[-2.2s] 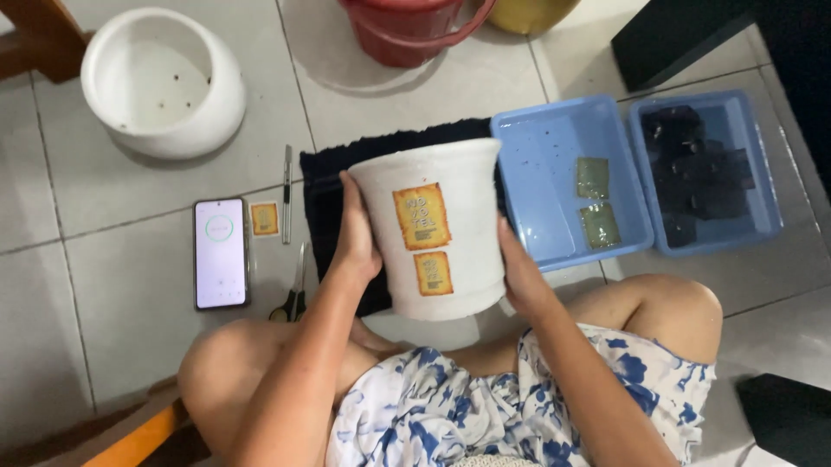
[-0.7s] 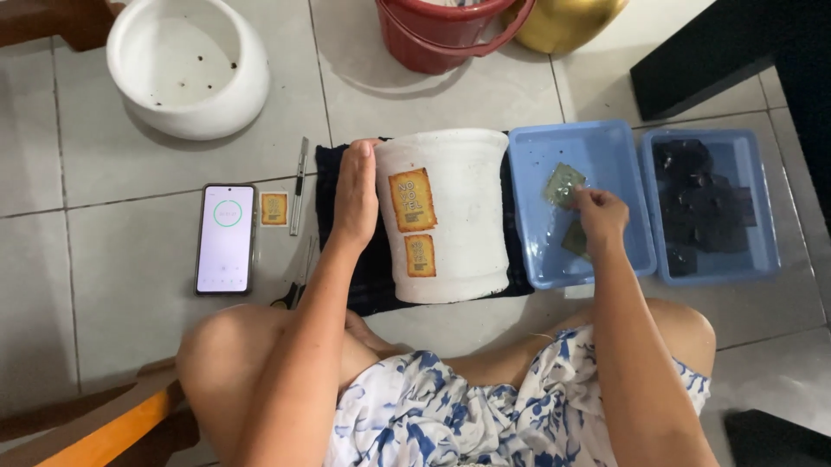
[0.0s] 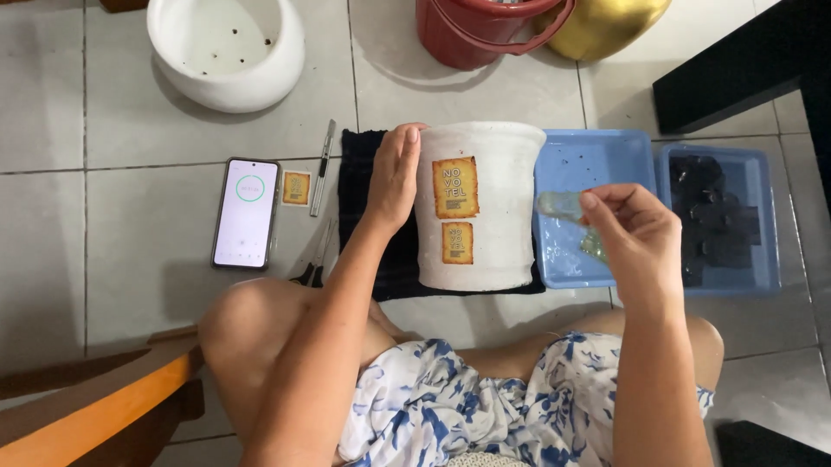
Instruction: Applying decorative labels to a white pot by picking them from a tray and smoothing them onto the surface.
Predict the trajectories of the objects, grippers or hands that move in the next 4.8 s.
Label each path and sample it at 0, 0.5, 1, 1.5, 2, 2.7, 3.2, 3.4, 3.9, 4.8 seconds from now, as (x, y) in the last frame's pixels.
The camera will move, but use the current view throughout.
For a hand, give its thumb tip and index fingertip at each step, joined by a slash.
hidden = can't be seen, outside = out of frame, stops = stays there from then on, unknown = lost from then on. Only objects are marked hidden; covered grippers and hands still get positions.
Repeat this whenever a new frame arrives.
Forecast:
yellow decorative label: (561, 205) (506, 234) (507, 220) (511, 217) (518, 213) (518, 213) (518, 213) (518, 213) (522, 213) hidden
silver craft knife: (322, 169) (322, 169) (322, 169) (322, 169) (322, 169) (329, 128) (436, 177) (395, 168) (368, 155) (368, 155)
left hand: (411, 127)/(428, 126) (418, 128)/(429, 126) (435, 142)/(430, 125) (436, 143)/(432, 126) (338, 168)/(323, 148) (332, 145)/(321, 137) (433, 159)/(424, 139) (399, 171)/(386, 155) (367, 187)/(359, 170) (402, 181)/(386, 178)
right hand: (582, 200)/(585, 200) (545, 230)/(540, 217) (503, 232)/(504, 198) (509, 226)/(508, 194) (543, 238)/(550, 193) (558, 214)/(572, 176) (575, 213)/(568, 218) (547, 200)/(552, 180) (539, 190)/(539, 185) outside

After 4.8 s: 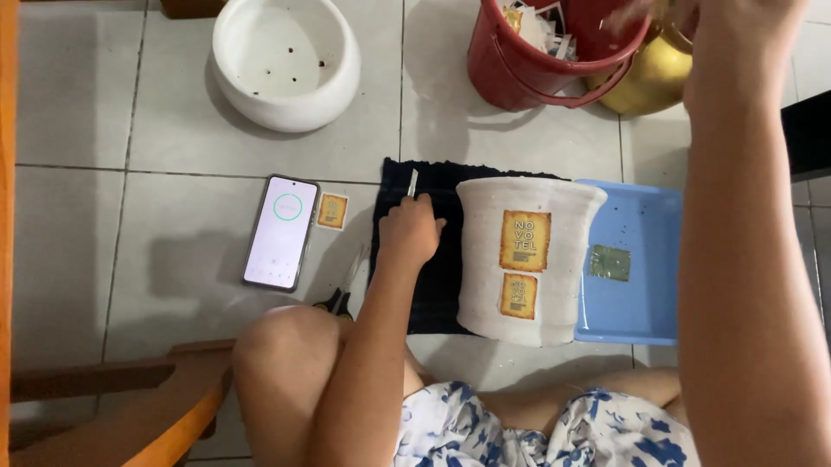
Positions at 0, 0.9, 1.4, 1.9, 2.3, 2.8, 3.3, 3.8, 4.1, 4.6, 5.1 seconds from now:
yellow decorative label: (609, 262) (609, 262) (602, 245) (614, 228) (649, 268) (568, 273) (578, 278) (565, 278) stops
left hand: (442, 222)/(425, 216) (447, 217)/(434, 215) (451, 223)/(442, 207) stops
right hand: (684, 26)/(719, 25) (667, 192)/(661, 201) (627, 254)/(615, 264) (633, 231)/(632, 237) (666, 248)/(669, 247) (599, 271)/(593, 258) (569, 318)/(576, 269) (560, 287)/(571, 256) (566, 288)/(574, 256) (579, 287)/(588, 253) (568, 285)/(579, 254)

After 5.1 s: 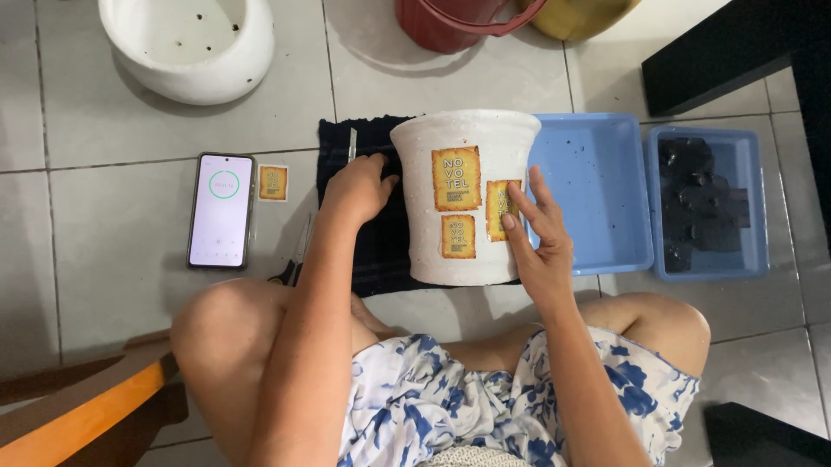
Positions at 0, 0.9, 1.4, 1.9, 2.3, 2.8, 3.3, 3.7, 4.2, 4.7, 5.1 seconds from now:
yellow decorative label: (504, 210) (505, 207) (506, 207) (504, 206) (521, 202) stops
small yellow label with white border: (273, 183) (273, 183) (273, 183) (273, 183) (273, 183) (273, 183) (300, 185) (329, 186) (380, 189) (606, 259) (574, 198)
left hand: (392, 180)/(383, 163) (375, 170)/(362, 160) (377, 170)/(363, 160) (377, 168)/(363, 155) (389, 151)/(399, 125) (404, 129)/(416, 116) (284, 168)/(291, 150) (273, 186)/(281, 155) (359, 180)/(364, 174) (596, 325)/(595, 276) (580, 260)/(569, 214)
right hand: (506, 218)/(512, 184) (523, 220)/(525, 195) (505, 236)/(503, 192) (508, 213)/(519, 164) (548, 272)/(553, 243) (518, 264)/(511, 255) (521, 275)/(521, 254) (536, 271)/(538, 251) (575, 289)/(574, 265) (608, 258)/(600, 259) (575, 204)/(581, 188)

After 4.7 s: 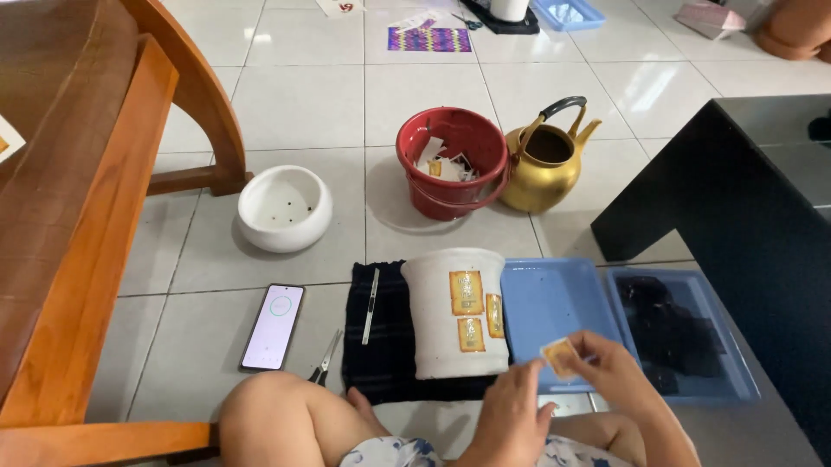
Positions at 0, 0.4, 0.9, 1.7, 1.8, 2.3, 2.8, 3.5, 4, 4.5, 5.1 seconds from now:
small yellow label with white border: (561, 358) (554, 325) (544, 321) (537, 319) (537, 319) (551, 324) (547, 324) (546, 322) (552, 318) (553, 317) (554, 310)
left hand: (553, 408)/(543, 364) (567, 379)/(550, 336) (577, 369)/(550, 334) (573, 369)/(550, 334) (572, 368)/(550, 335) (601, 378)/(585, 343) (391, 403)/(388, 408) (319, 358)/(301, 368) (336, 354)/(300, 363) (338, 359)/(307, 369) (348, 366)/(309, 355)
right hand: (562, 357)/(558, 359) (555, 329)/(560, 316) (553, 321)/(546, 305) (542, 320)/(539, 309) (543, 323)/(541, 306) (609, 349)/(599, 315) (561, 308)/(564, 295) (557, 325)/(556, 310) stops

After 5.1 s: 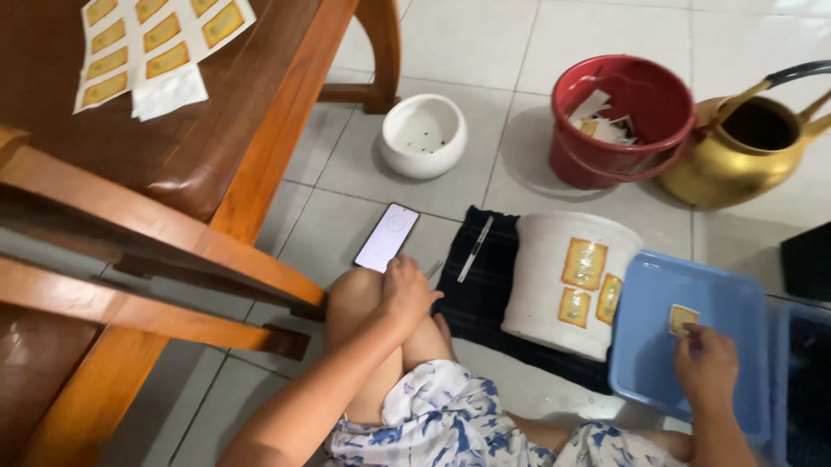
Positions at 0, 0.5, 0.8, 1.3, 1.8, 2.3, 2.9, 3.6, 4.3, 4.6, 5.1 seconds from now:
left hand: (440, 294)/(410, 272) (441, 288)/(407, 282) (440, 290)/(405, 270) (444, 293)/(419, 290) (673, 411)/(673, 394) (679, 383)/(674, 340) (684, 387)/(679, 341) (679, 382)/(680, 338) (685, 383)/(678, 342) stops
right hand: (681, 340)/(686, 327) (681, 338)/(685, 329) (677, 338)/(684, 326) (660, 345)/(673, 322) (675, 339)/(691, 321) stops

